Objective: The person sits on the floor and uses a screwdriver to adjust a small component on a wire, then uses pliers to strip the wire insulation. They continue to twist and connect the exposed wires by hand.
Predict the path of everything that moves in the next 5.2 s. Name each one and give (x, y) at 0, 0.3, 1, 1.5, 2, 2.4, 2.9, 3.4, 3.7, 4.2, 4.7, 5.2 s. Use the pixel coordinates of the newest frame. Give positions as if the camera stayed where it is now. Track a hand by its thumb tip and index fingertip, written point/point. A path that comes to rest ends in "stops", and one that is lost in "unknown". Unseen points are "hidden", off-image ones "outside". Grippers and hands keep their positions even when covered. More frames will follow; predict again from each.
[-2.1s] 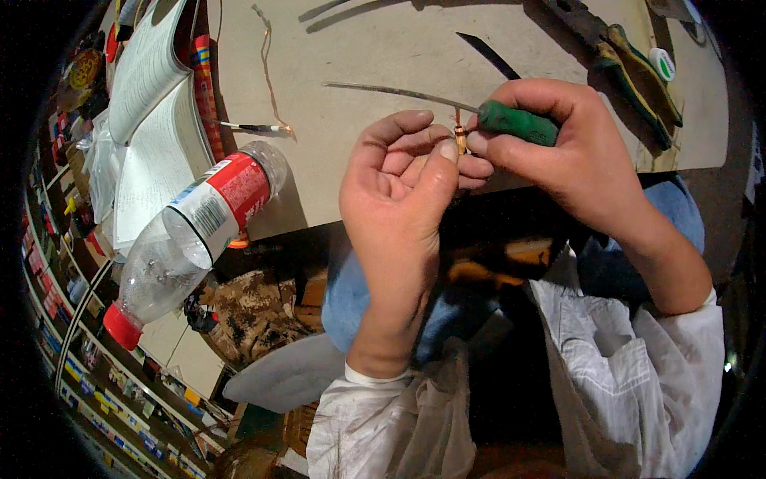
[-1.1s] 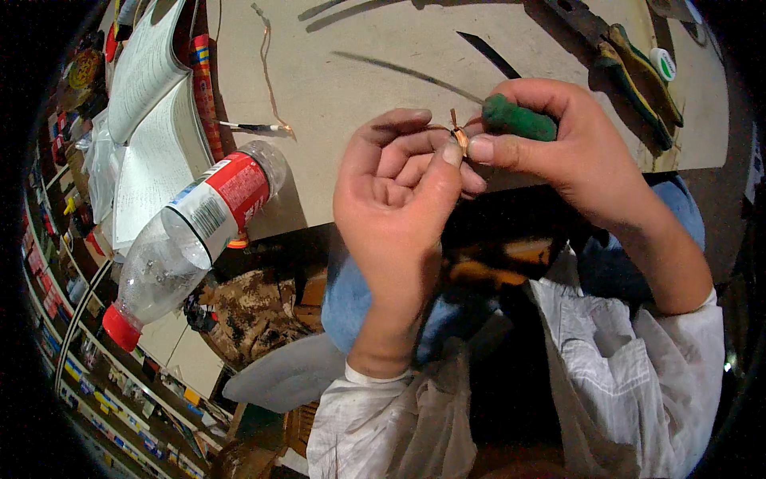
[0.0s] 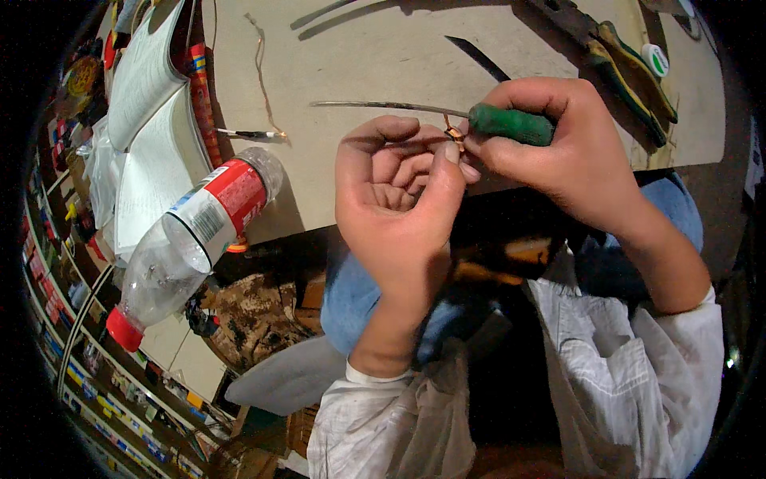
green-handled screwdriver: (481, 117) (473, 127) (499, 55) (530, 67) (491, 30) (469, 86) stops
utility knife blade: (479, 57) (479, 57) (479, 57) (479, 57) (479, 57) (470, 78) (467, 95) (460, 98) (457, 140) stops
twisted copper wire with connector: (455, 134) (455, 137) (453, 139) (420, 131) (434, 138) (437, 131) (440, 132) (430, 133) (431, 134) (431, 134) stops
left hand: (458, 154)/(410, 126) (453, 153)/(409, 125) (447, 152)/(401, 125) (419, 152)/(365, 131) (436, 160)/(374, 140) (444, 152)/(384, 136) (445, 150)/(394, 137) (438, 148)/(386, 138) (437, 152)/(383, 136) (437, 152)/(383, 133) (440, 153)/(387, 134) (443, 152)/(387, 136)
right hand: (490, 154)/(487, 136) (485, 155)/(488, 135) (491, 92)/(481, 73) (531, 89)/(520, 55) (541, 67)/(519, 42) (513, 79)/(509, 63) (515, 90)/(521, 79) (487, 121)/(483, 95) (480, 148)/(487, 140) (472, 159)/(486, 158) stops

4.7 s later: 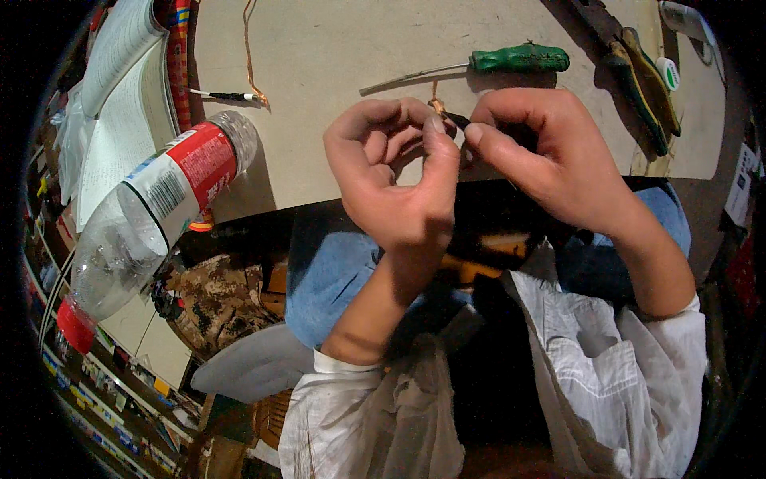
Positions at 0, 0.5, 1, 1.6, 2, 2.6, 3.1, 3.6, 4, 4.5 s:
utility knife blade: (461, 122) (463, 123) (458, 123) (469, 117) (464, 122) (469, 126) (492, 164) (510, 125) (457, 98) (468, 172)
twisted copper wire with connector: (437, 107) (440, 106) (435, 106) (441, 109) (440, 108) (444, 108) (438, 107) (435, 110) (437, 114) (363, 52)
left hand: (440, 129)/(383, 102) (444, 129)/(383, 104) (441, 130)/(381, 107) (440, 131)/(382, 104) (440, 131)/(385, 105) (450, 133)/(393, 110) (440, 134)/(384, 112) (439, 132)/(381, 110) (442, 134)/(374, 115) (436, 115)/(370, 83)
right hand: (478, 137)/(489, 143) (480, 136)/(490, 144) (474, 138)/(484, 149) (481, 131)/(491, 147) (482, 138)/(500, 151) (486, 135)/(495, 155) (476, 134)/(484, 163) (498, 97)/(492, 120) (485, 112)/(490, 94) (488, 64)/(466, 68)

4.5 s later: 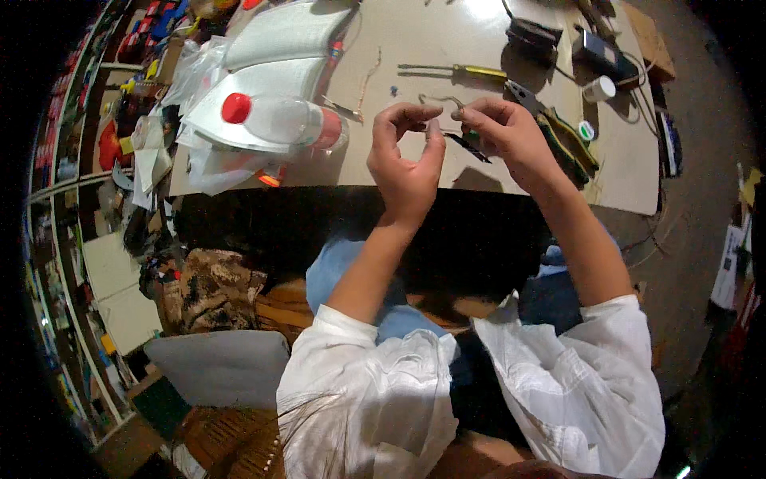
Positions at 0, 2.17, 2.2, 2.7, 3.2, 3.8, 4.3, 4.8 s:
twisted copper wire with connector: (426, 101) (378, 96) (383, 97) (410, 91) (404, 113) stops
grey sheathed cable: (456, 102) (435, 123) (441, 121) (472, 89) (432, 127) (446, 125) (454, 109) (462, 104)
left hand: (445, 127)/(427, 107) (347, 83)/(373, 78) (350, 83)/(376, 79) (369, 81)/(404, 68) (377, 90)/(411, 83) (437, 120)/(429, 100) stops
right hand: (467, 115)/(461, 120) (464, 135)/(485, 155) (471, 127)/(491, 150) (499, 84)/(506, 108) (445, 129)/(447, 130) (454, 121)/(448, 133) (464, 107)/(454, 104) (455, 115)/(455, 96)

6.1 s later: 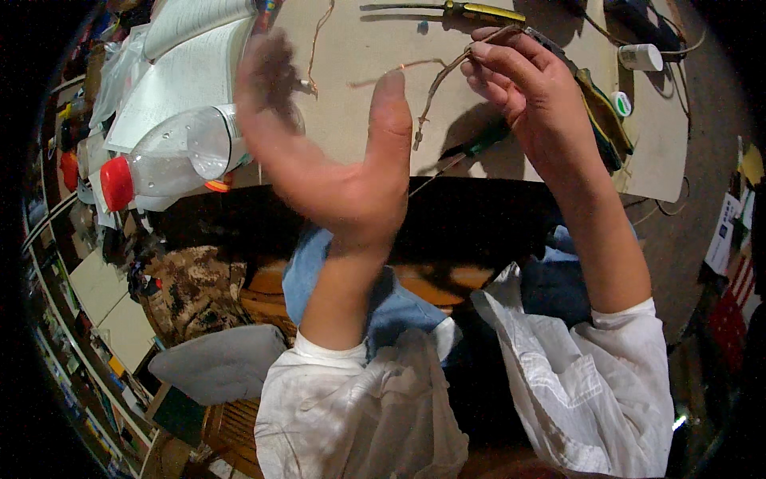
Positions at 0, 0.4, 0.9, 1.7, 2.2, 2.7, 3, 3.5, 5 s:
twisted copper wire with connector: (413, 63) (379, 106) (395, 121) (379, 91) (381, 84) (362, 78) (469, 97) (418, 110) (377, 112)
grey sheathed cable: (464, 54) (464, 56) (465, 54) (457, 66) (458, 61) (468, 71) (510, 45) (525, 39) hidden
left hand: (392, 71)/(319, 32) (431, 86)/(430, 76) (435, 99)/(432, 87) (433, 93)/(456, 117) (417, 74)/(429, 47) (382, 71)/(435, 62) (400, 65)/(451, 72) (346, 72)/(377, 71) (306, 71)/(331, 72)
right hand: (485, 49)/(473, 37) (459, 75)/(449, 57) (456, 80)/(446, 62) (474, 57)/(460, 64) (493, 43)/(473, 49) (495, 12)/(482, 36) outside/(567, 2) outside (491, 155)/(474, 122)

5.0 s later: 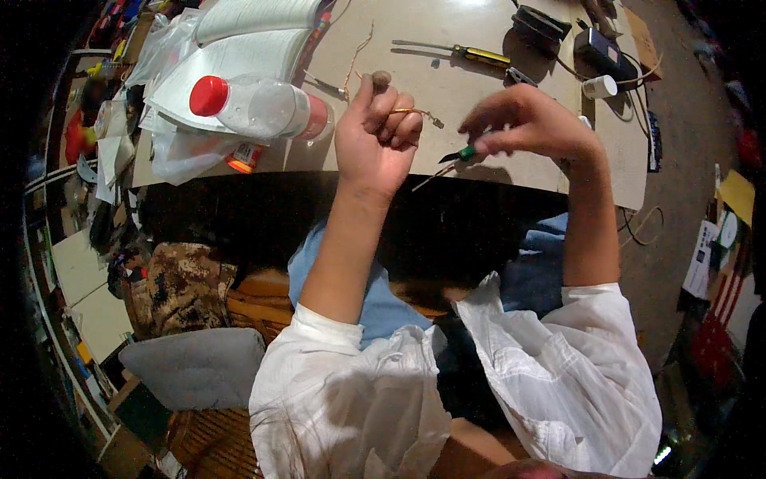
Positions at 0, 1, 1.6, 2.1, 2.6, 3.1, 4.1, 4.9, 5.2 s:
pliers with green and yellow handles: (519, 79) (519, 79) (519, 79) (519, 79) (544, 111) (534, 119) (505, 125) stops
twisted copper wire with connector: (405, 111) (403, 70) (435, 95) (454, 102) (412, 70) (417, 71) (462, 82) (463, 78) (456, 76)
left hand: (360, 75)/(379, 78) (372, 67)/(399, 50) (424, 89)/(421, 77) (443, 107)/(456, 125) (408, 77)/(429, 86) (416, 78)/(437, 89) (456, 95)/(457, 103) (459, 93)/(458, 103) (451, 85)/(464, 101)
right hand: (479, 151)/(468, 131) (463, 99)/(457, 115) (472, 99)/(472, 95) (485, 93)/(483, 77) (551, 143)/(565, 130) (546, 145)/(555, 135) (518, 162)/(514, 161) (509, 160)/(517, 174) (514, 165)/(523, 177)

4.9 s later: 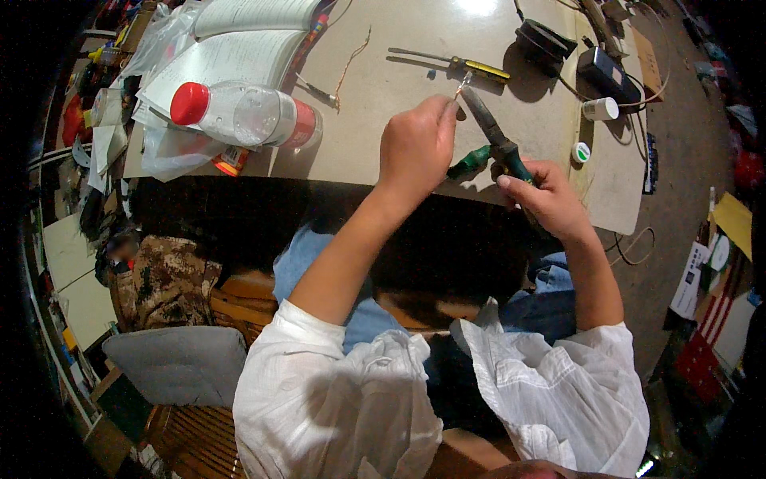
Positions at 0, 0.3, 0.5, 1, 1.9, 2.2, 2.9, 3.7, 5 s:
pliers with green and yellow handles: (500, 147) (500, 147) (500, 145) (502, 147) (501, 145) (503, 142) (504, 149) (532, 111) hidden
twisted copper wire with connector: (458, 92) (451, 90) (453, 92) (458, 96) (459, 95) (459, 94) (459, 100) (468, 87) (494, 79)
left hand: (454, 108)/(452, 118) (445, 100)/(458, 116) (444, 99)/(464, 116) (445, 105)/(468, 118) (454, 103)/(469, 125) (453, 109)/(454, 118) (450, 103)/(466, 124) (463, 90)/(478, 115) (482, 102)/(502, 117)
right hand: (500, 181)/(507, 195) (504, 187)/(514, 199) (505, 185)/(514, 197) (502, 185)/(509, 195) (505, 187)/(512, 195) (509, 186)/(516, 195) (501, 187)/(507, 191) (538, 107)/(540, 91) (523, 53)/(496, 50)

